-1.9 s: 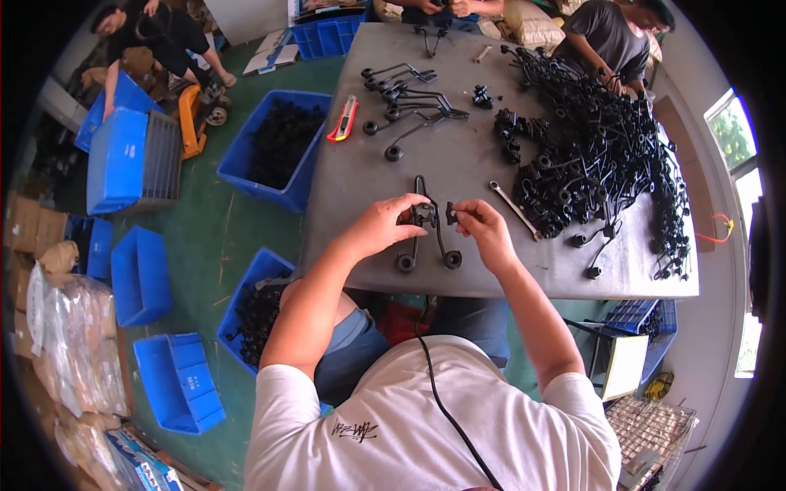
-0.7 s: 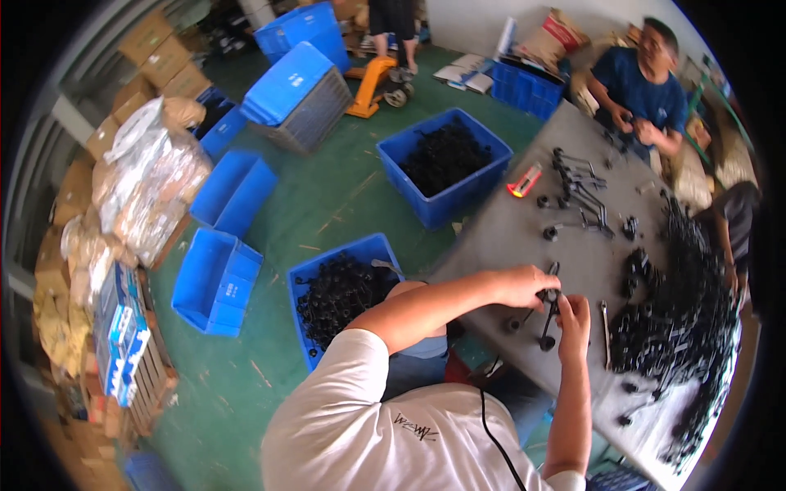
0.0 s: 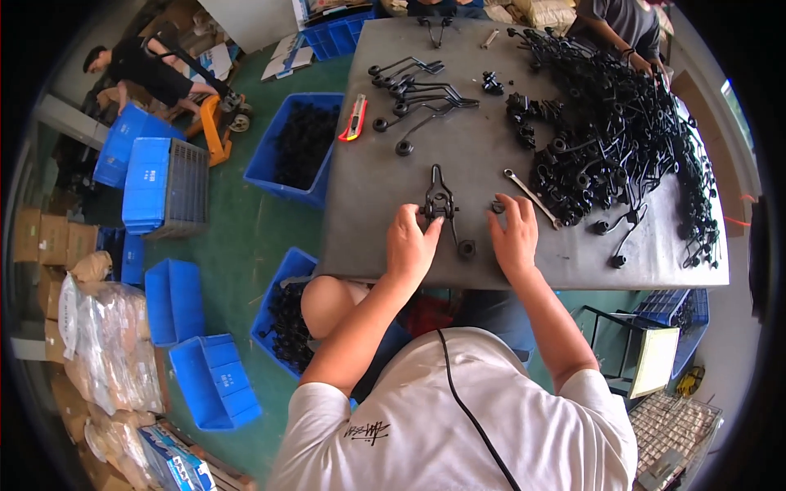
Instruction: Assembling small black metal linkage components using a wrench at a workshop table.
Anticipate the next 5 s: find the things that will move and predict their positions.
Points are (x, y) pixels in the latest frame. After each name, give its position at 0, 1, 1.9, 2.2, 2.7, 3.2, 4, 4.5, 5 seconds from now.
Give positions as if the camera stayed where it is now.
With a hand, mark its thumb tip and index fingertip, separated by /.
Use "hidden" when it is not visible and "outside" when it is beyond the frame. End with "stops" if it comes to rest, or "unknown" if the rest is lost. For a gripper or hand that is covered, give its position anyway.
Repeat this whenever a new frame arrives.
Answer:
silver wrench: (532, 198) (532, 198) (532, 198) (532, 198) (532, 198) (532, 198) (532, 198) (501, 184) (492, 236)
small black clamp cap: (497, 206) (460, 221) hidden hidden hidden hidden hidden hidden hidden
small black nut: (516, 215) (516, 215) (516, 215) (496, 211) (456, 214) hidden hidden hidden hidden
left hand: (436, 220)/(415, 206) (421, 213)/(410, 212) (430, 216)/(423, 217) (435, 217)/(426, 218) (436, 217)/(426, 218) (434, 217)/(426, 219) (436, 222)/(423, 219) (426, 222)/(407, 206) (427, 225)/(410, 206)
right hand: (493, 214)/(500, 195) (460, 228)/(463, 211) (521, 220)/(528, 207) (495, 218)/(497, 208) (461, 221)/(461, 212) (461, 212)/(466, 222) (452, 210)/(462, 216) (502, 190)/(500, 177) (475, 225)/(477, 220)

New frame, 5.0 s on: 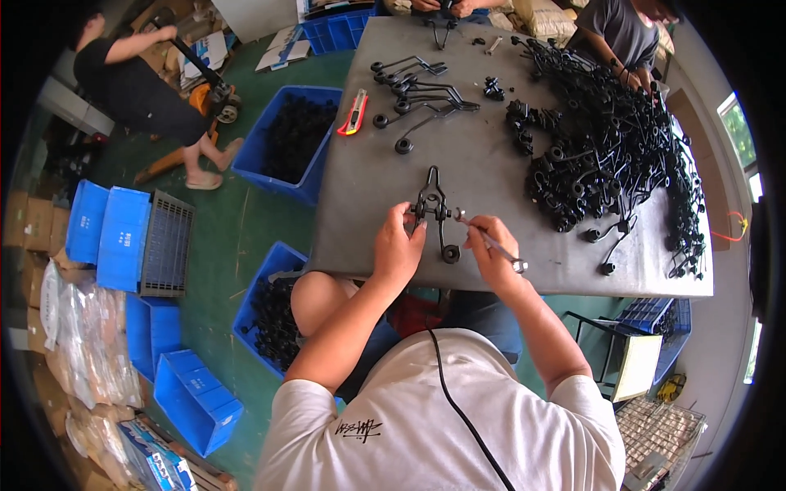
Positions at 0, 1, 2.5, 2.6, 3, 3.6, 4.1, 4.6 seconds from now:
black wire linkage with clamp: (435, 211) (241, 260) hidden hidden hidden hidden hidden hidden
silver wrench: (490, 241) (502, 189) stops
black V-shaped wire linkage: (425, 119) (425, 119) (401, 203) (402, 203) (396, 194) stops
black plastic clamp: hidden hidden (507, 158) (507, 158) (439, 205) (465, 208) (472, 209) (475, 204)
left hand: (422, 225)/(406, 205) (245, 278)/(229, 271) (388, 210)/(378, 186) (386, 209)/(376, 185) (439, 221)/(423, 190) (461, 214)/(458, 203) (466, 213)/(463, 202) (469, 208)/(465, 203)
right hand: (472, 228)/(474, 224) (470, 150)/(474, 136) (499, 170)/(502, 155) (493, 168)/(497, 153) (469, 194)/(476, 192) (474, 202)/(478, 205) (487, 204)/(489, 200) (484, 202)/(484, 188)

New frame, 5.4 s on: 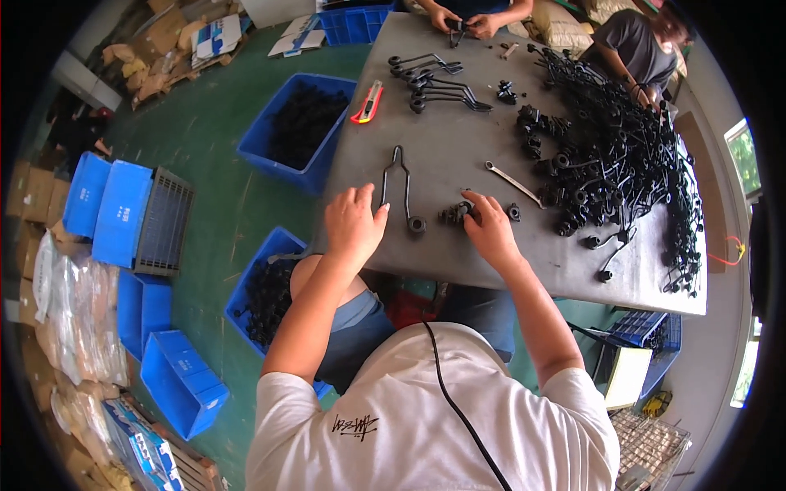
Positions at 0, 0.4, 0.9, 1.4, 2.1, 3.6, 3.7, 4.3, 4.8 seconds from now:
black V-shaped wire linkage: (395, 191) (440, 202) (444, 205) (443, 205) (435, 207) (436, 207) (435, 206) (428, 198) (430, 200)
black plastic clamp: (458, 214) (449, 199) (440, 197) (433, 198) (436, 195) (432, 196) (431, 195) (426, 191) (427, 190)
small black clamp cap: (512, 212) (512, 212) (512, 212) (512, 212) (512, 212) (512, 212) (512, 212) (512, 212) (494, 213)
left hand: (384, 206)/(371, 184) (429, 223)/(416, 213) (425, 192)/(421, 200) (430, 211)/(422, 196) (432, 213)/(433, 183) (431, 213)/(432, 182) (432, 212)/(432, 181) (417, 202)/(404, 167) (419, 202)/(403, 192)
right hand: (464, 219)/(464, 196) (467, 203)/(463, 183) (455, 201)/(450, 180) (450, 201)/(444, 180) (448, 202)/(446, 180) (449, 196)/(444, 184) (443, 195)/(442, 182) (449, 212)/(452, 196) (494, 219)/(492, 213)

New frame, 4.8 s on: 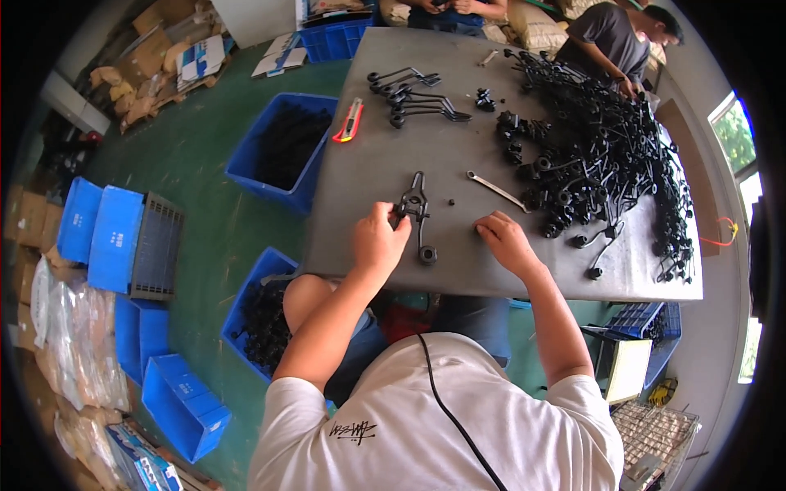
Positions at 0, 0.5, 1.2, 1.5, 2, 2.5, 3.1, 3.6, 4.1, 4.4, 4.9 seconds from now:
small black clamp cap: (483, 221) (461, 224) hidden hidden hidden hidden hidden hidden hidden hidden hidden
small black nut: (451, 201) (451, 201) (451, 201) (454, 204) (464, 206) (433, 214) hidden hidden hidden hidden hidden
left hand: (406, 217)/(390, 208) (408, 219)/(395, 213) (411, 220)/(404, 220) (407, 217)/(401, 216) stops
right hand: (482, 228)/(480, 222) (462, 231)/(463, 216) (453, 217)/(457, 205) (453, 209)/(455, 198) (465, 211)/(468, 202) (434, 221)/(435, 211) (427, 225)/(433, 218) (426, 222)/(437, 221) (430, 229)/(435, 220) (427, 224)/(434, 222) (430, 218)/(433, 223)

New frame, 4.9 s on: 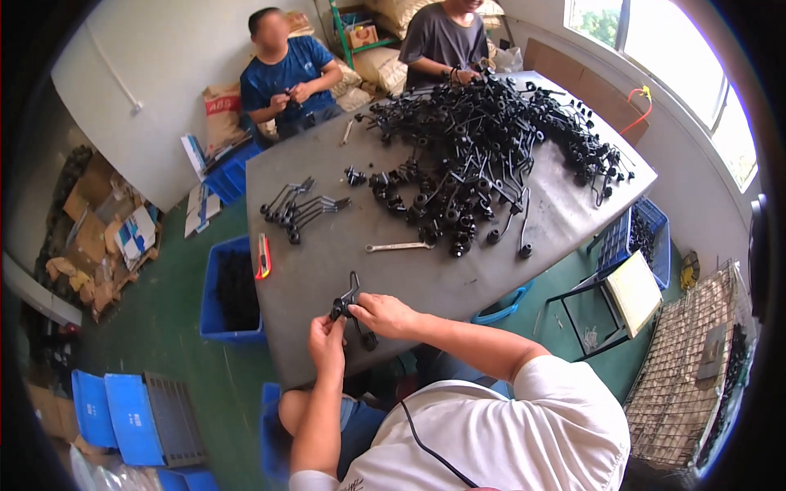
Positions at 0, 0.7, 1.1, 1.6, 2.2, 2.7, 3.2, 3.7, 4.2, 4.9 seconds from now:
silver wrench: (399, 247) (399, 247) (399, 247) (399, 247) (399, 247) (399, 247) (399, 247) (399, 247) (392, 249) (400, 285)
black V-shaped wire linkage: (351, 308) (361, 306) (362, 307) (360, 306) (363, 308) (361, 306) (339, 309) (336, 310) (348, 298) (356, 297)
left hand: (342, 316)/(336, 317) (351, 315)/(341, 316) (350, 315)/(340, 315) (349, 313)/(338, 312) (352, 316)/(340, 314) (350, 315)/(343, 313) (333, 323)/(323, 316) (332, 325)/(323, 320) (341, 313)/(328, 309) (358, 317)/(338, 307)
right hand: (354, 306)/(362, 307) (365, 299)/(378, 300) (369, 304)/(373, 297) (371, 306)/(370, 298) (367, 292)/(377, 305) (365, 300)/(373, 301) (354, 303)/(351, 317) (350, 305)/(350, 321) (403, 257)/(402, 248) (393, 285)/(390, 280)

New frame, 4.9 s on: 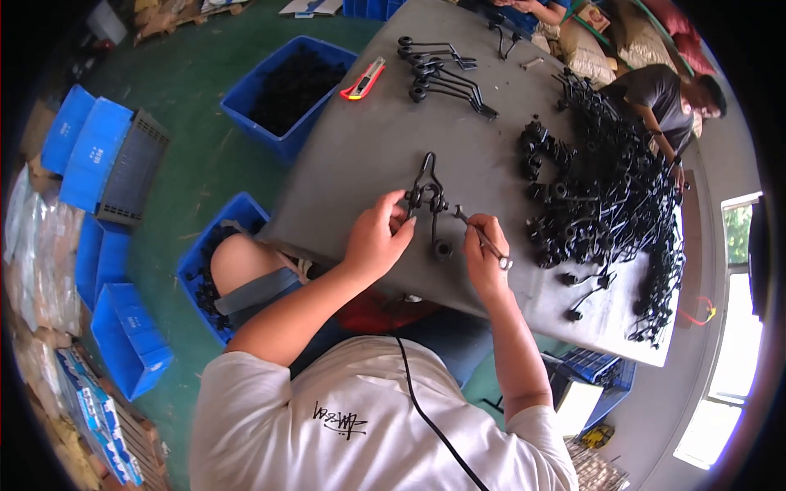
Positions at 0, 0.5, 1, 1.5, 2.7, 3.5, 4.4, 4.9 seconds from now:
silver wrench: (481, 237) (472, 236) (499, 183) (481, 196) stops
black V-shaped wire linkage: (429, 203) (433, 205) (436, 203) (418, 189) hidden hidden hidden hidden
black plastic clamp: (425, 198) (430, 198) (433, 197) (413, 179) hidden hidden hidden hidden
bunch of black wire linkages: (448, 87) (448, 87) (448, 87) (448, 87) (448, 87) (440, 90) (463, 154) (457, 139)
left hand: (411, 222)/(402, 195) (417, 226)/(408, 195) (418, 227)/(412, 196) (404, 196)/(389, 172) (309, 171)/(305, 147) unknown
right hand: (470, 228)/(472, 221) (467, 227)/(468, 221) (482, 182)/(479, 189) (520, 181)/(523, 177) outside (458, 107)/(452, 78) (477, 155)/(463, 139) (468, 142)/(465, 131)

